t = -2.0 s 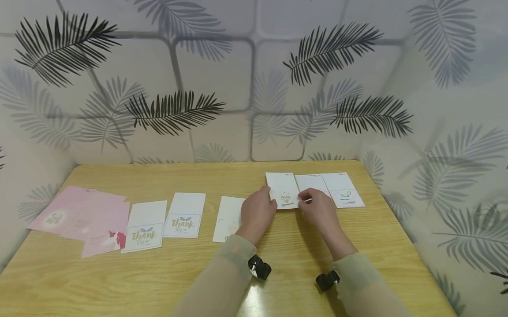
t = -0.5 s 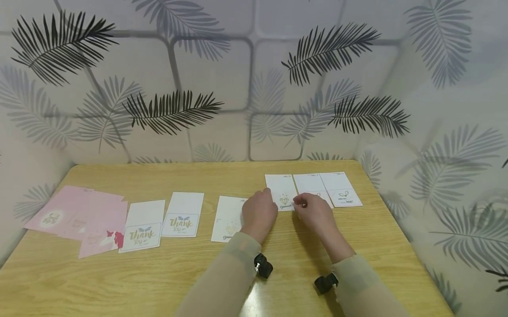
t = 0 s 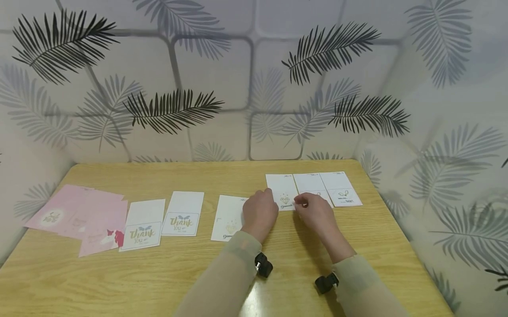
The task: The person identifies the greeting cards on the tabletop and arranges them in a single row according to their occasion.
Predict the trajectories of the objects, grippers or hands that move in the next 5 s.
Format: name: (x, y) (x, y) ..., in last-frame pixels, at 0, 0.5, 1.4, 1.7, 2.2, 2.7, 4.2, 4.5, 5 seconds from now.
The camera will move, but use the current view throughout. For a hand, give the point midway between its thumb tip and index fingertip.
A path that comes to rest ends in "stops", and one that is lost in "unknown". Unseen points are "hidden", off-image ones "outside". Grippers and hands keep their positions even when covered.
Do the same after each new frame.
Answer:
left hand: (271, 197) (271, 198) (255, 190) (238, 194) (218, 204) (212, 215) (219, 222) stops
right hand: (295, 200) (295, 200) (285, 204) (275, 207) (260, 212) (251, 216) (247, 215) stops

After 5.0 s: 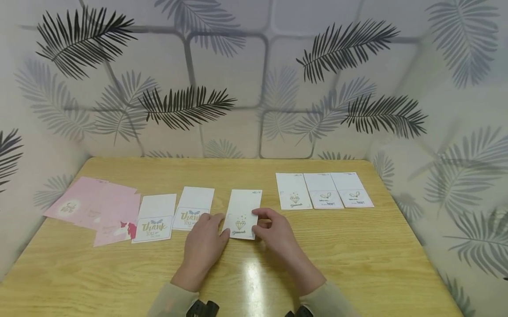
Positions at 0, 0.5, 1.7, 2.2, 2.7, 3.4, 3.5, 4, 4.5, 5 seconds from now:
white greeting card with gold diamond: (242, 213) (246, 209) (262, 188) (262, 188) stops
left hand: (230, 219) (232, 213) (251, 192) stops
right hand: (254, 216) (258, 212) (278, 192) (277, 193) stops

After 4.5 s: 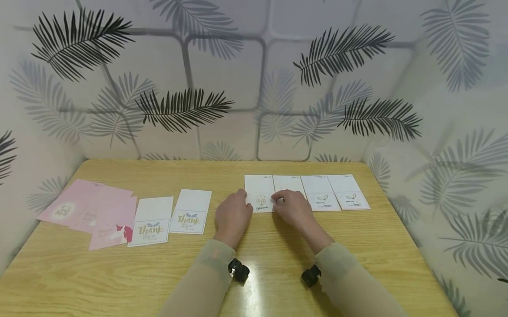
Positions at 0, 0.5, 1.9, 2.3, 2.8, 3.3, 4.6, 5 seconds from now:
left hand: (249, 197) (249, 196) (182, 204) (175, 210) (179, 213) (180, 215) unknown
right hand: (273, 198) (273, 198) (230, 207) (217, 212) (211, 214) (209, 216) stops

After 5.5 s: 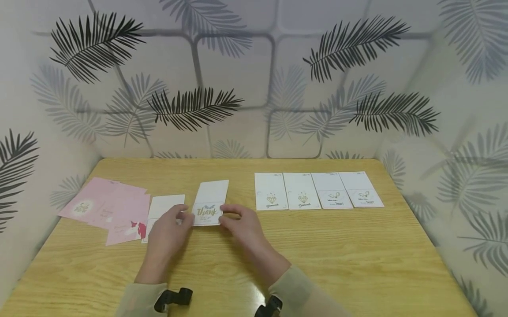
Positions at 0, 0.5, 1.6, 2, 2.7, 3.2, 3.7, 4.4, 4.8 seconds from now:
white thank-you card with blue bow: (210, 203) (215, 200) (237, 186) (239, 187) (239, 189) stops
left hand: (196, 208) (203, 207) (226, 193) (228, 193) stops
right hand: (223, 210) (231, 208) (254, 195) (256, 196) (254, 198) (254, 199) stops

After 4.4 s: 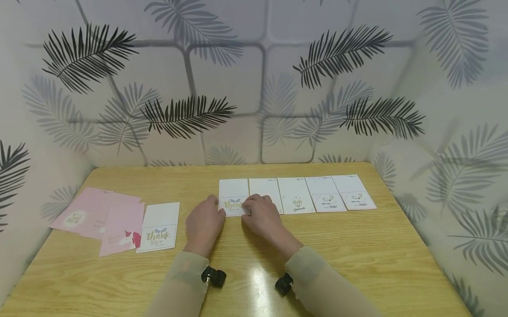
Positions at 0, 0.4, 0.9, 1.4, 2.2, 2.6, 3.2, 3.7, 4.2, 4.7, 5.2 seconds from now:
left hand: (223, 203) (223, 202) (223, 202) (220, 201) (187, 207) (168, 212) (151, 221) (153, 227) stops
right hand: (247, 207) (247, 207) (247, 207) (244, 206) (220, 216) (209, 221) (195, 227) (189, 229) (185, 229) stops

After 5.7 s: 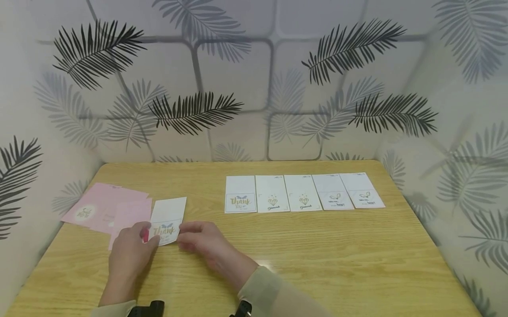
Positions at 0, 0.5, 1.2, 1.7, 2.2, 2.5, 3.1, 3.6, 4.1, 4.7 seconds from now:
white thank-you card with blue bow: (166, 221) (166, 220) (176, 210) (188, 201) (200, 192) (204, 191) (206, 193) stops
left hand: (163, 225) (162, 224) (166, 216) (179, 207) (192, 198) (196, 197) (197, 199) stops
right hand: (185, 228) (183, 229) (195, 222) (207, 213) (218, 204) (219, 204) (220, 206) stops

